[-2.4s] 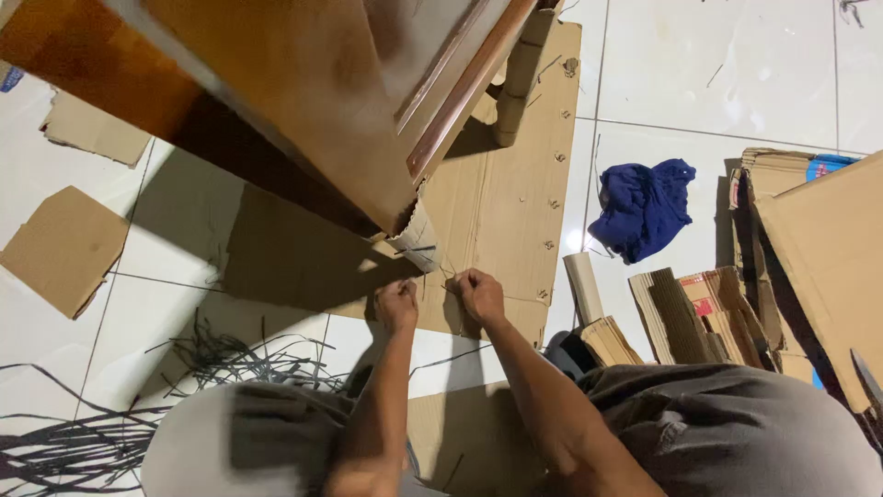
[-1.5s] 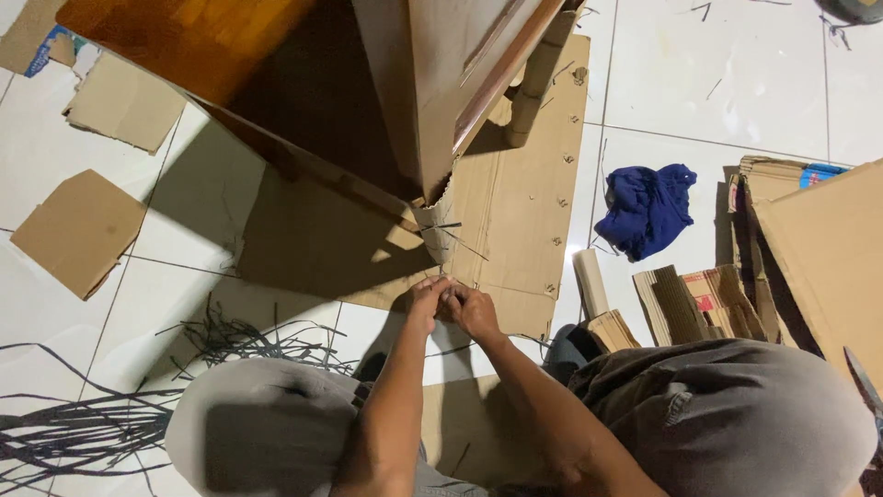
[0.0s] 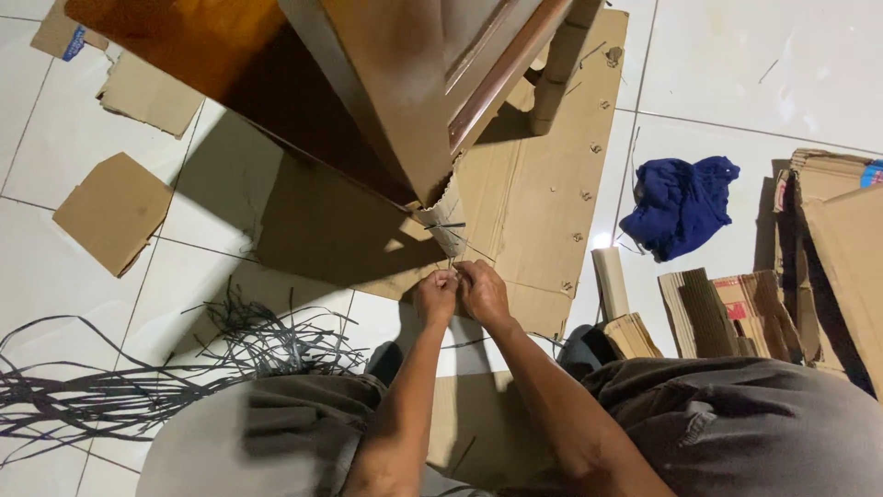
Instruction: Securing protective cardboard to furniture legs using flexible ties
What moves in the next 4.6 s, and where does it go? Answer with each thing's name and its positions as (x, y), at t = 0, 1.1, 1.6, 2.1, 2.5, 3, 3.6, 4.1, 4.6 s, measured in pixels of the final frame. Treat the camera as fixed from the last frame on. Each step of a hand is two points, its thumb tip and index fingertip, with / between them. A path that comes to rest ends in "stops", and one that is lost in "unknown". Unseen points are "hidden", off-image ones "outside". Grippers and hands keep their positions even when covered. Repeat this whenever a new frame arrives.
left hand: (454, 281)/(456, 277) (450, 267)/(450, 265) (457, 277)/(456, 265) (440, 274)/(441, 269) (417, 271)/(420, 278) (425, 269)/(427, 276) (459, 282)/(457, 281) (460, 287)/(458, 279) (456, 289)/(459, 280)
right hand: (462, 279)/(455, 268) (461, 275)/(462, 271) (461, 277)/(458, 275) (467, 271)/(467, 269) (476, 270)/(480, 262) (481, 268)/(484, 267) (460, 285)/(463, 289) (463, 270)/(462, 270) (463, 272)/(459, 266)

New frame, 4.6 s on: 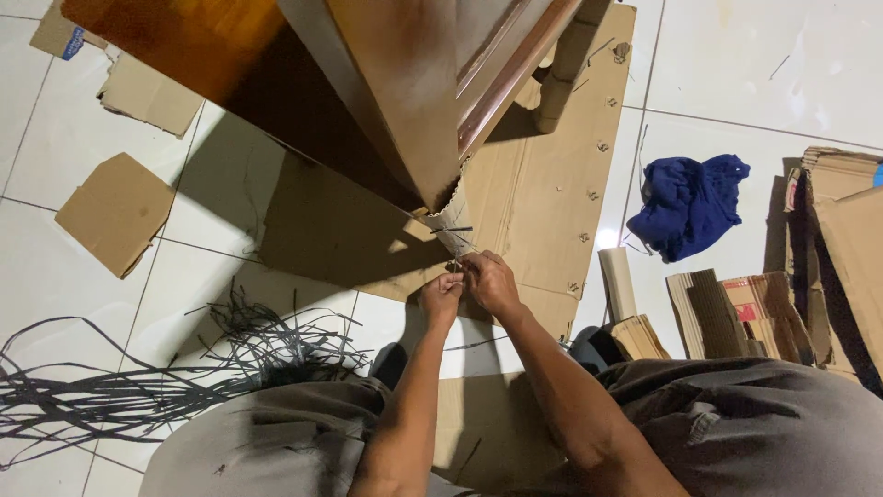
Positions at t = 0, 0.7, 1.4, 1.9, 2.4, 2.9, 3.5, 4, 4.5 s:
left hand: (460, 288)/(463, 278) (449, 259)/(456, 258) (453, 261)/(453, 264) (459, 260)/(455, 266) (455, 261)/(452, 265) (458, 267)/(457, 261) (453, 265)/(451, 264) (443, 268)/(445, 272) (435, 264)/(441, 274)

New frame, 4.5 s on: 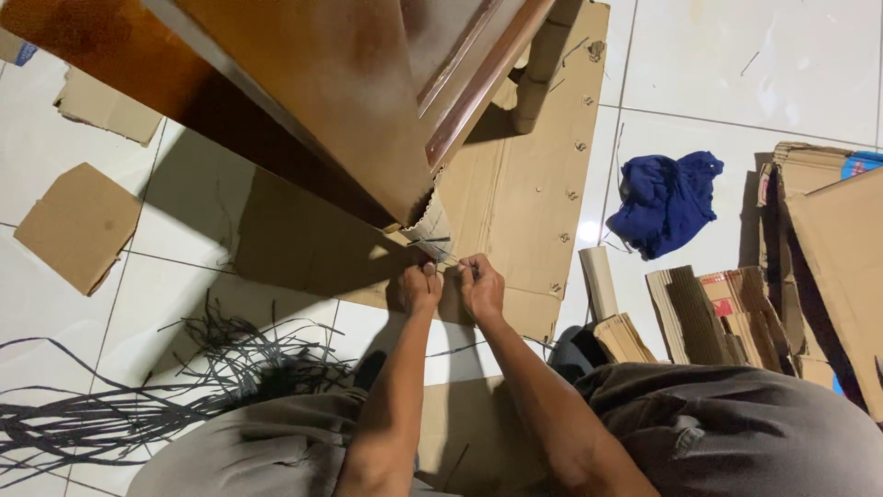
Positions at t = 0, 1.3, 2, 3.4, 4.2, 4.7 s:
wooden chair: (320, 94) (320, 94) (320, 94) (402, 21) (362, 47) (310, 112)
large flat cardboard sheet: (458, 196) (458, 196) (458, 196) (455, 205) (453, 229) (439, 287)
short black tie: (447, 264) (464, 276) (442, 372) (502, 246) (521, 243) (535, 253)
left hand: (425, 268)/(430, 277) (435, 273)/(438, 268) (241, 155)/(191, 151) (142, 65)/(141, 55) (132, 124)/(156, 120) (158, 278)/(181, 285)
right hand: (461, 268)/(460, 266) (486, 296)/(484, 296) (372, 228)/(486, 122) (568, 83)/(595, 13) (616, 80)/(638, 26) (598, 67)/(618, 44)

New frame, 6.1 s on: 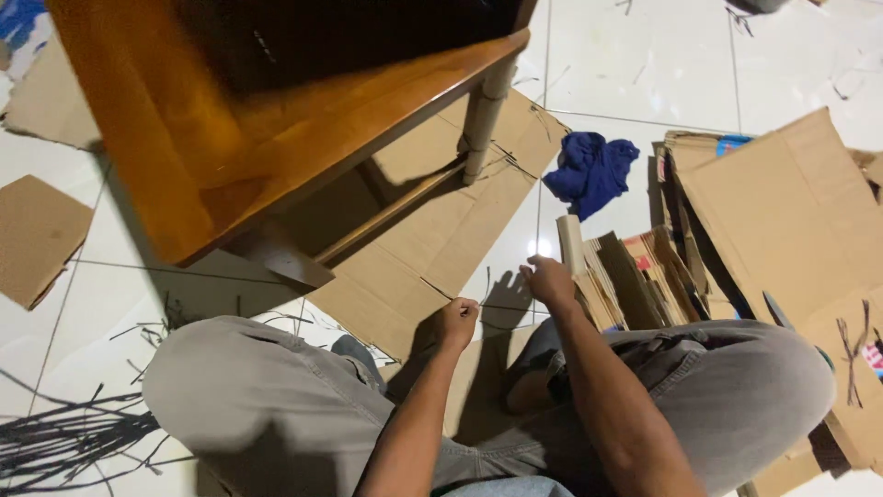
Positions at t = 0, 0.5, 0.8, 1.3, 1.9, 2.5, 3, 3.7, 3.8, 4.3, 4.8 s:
rolled cardboard sleeve: (573, 255) (567, 264) (553, 273) (496, 255) (451, 242) (423, 239) (395, 214) (388, 215) stops
long black tie: (490, 306) (492, 308) (497, 310) (493, 313) (454, 323) (440, 318) (431, 297) (431, 297) (431, 297) (436, 292) (428, 286)
left hand: (477, 306)/(477, 306) (490, 314)/(491, 313) (494, 314)/(494, 314) (470, 279)/(473, 280) (441, 301)/(439, 294) (388, 276)/(386, 265) (366, 239)/(365, 237) (369, 249)/(358, 245) (368, 249)/(359, 245) (355, 253)/(351, 236) (375, 307)/(378, 296)
right hand: (524, 269)/(527, 261) (557, 295)/(576, 291) (543, 288)/(559, 295) (496, 248)/(495, 246) (443, 254)/(449, 253) (419, 236)/(428, 249) (399, 205)/(404, 221) (395, 204)/(398, 213) (393, 203)/(398, 215) (421, 284)/(430, 287) (434, 282)/(439, 279)

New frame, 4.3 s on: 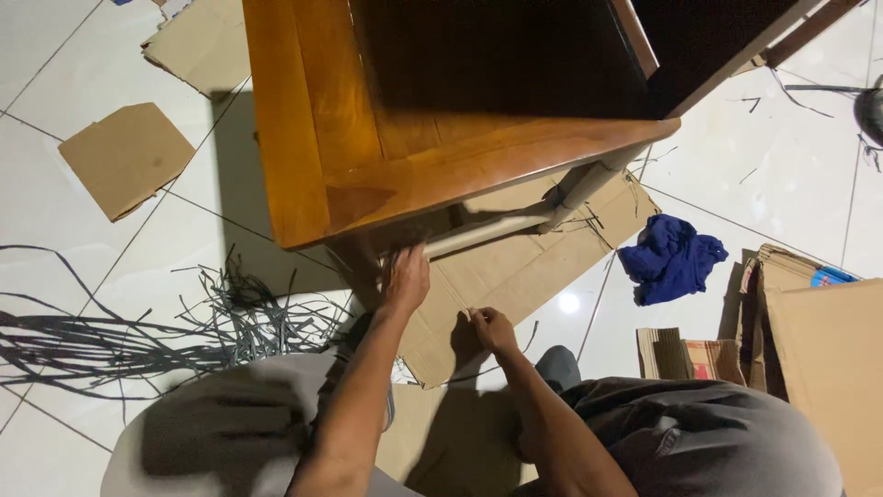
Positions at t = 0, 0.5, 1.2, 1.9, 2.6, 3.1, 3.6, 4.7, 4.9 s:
long black tie: (483, 324) (478, 316) (483, 331) (475, 314) (464, 325) (456, 324) (481, 318) (522, 295) (520, 297)
left hand: (423, 262)/(425, 245) (424, 319)/(429, 310) (439, 322)/(444, 315) (458, 313)/(461, 314) (443, 313)/(444, 314) (439, 307)/(439, 307) (459, 295)/(462, 298) (501, 266)/(501, 256) (513, 282)/(512, 269)
right hand: (470, 311)/(475, 316) (484, 314)/(487, 311) (491, 361)/(489, 346) (485, 311)/(486, 313) (506, 316)/(513, 307) (461, 324)/(461, 326) (490, 320)/(493, 324) (526, 304)/(517, 310) (526, 302)/(516, 309)

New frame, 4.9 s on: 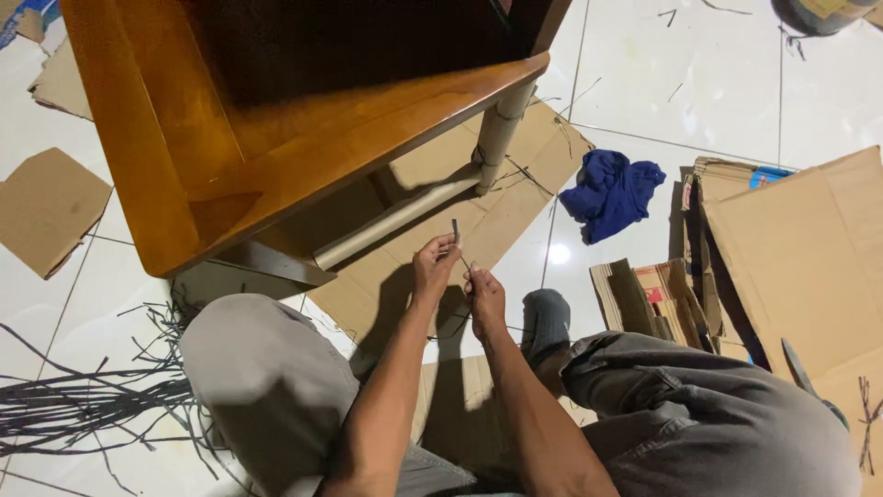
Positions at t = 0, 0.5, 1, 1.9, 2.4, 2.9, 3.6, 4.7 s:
long black tie: (464, 262) (462, 257) (473, 267) (476, 270) (475, 269) (476, 266) (471, 267) (442, 288)
left hand: (460, 249)/(456, 236) (463, 254)/(461, 250) (465, 262)/(468, 259) (471, 261)/(473, 260) (471, 260)/(472, 259) (475, 257)/(472, 253) (466, 251)/(465, 252) (379, 245)/(380, 243)
right hand: (474, 266)/(467, 276) (477, 258)/(478, 258) (473, 254)/(472, 253) (481, 253)/(476, 259) (471, 253)/(473, 256) (480, 253)/(475, 257) (473, 256)/(472, 257) (634, 206)/(631, 208)

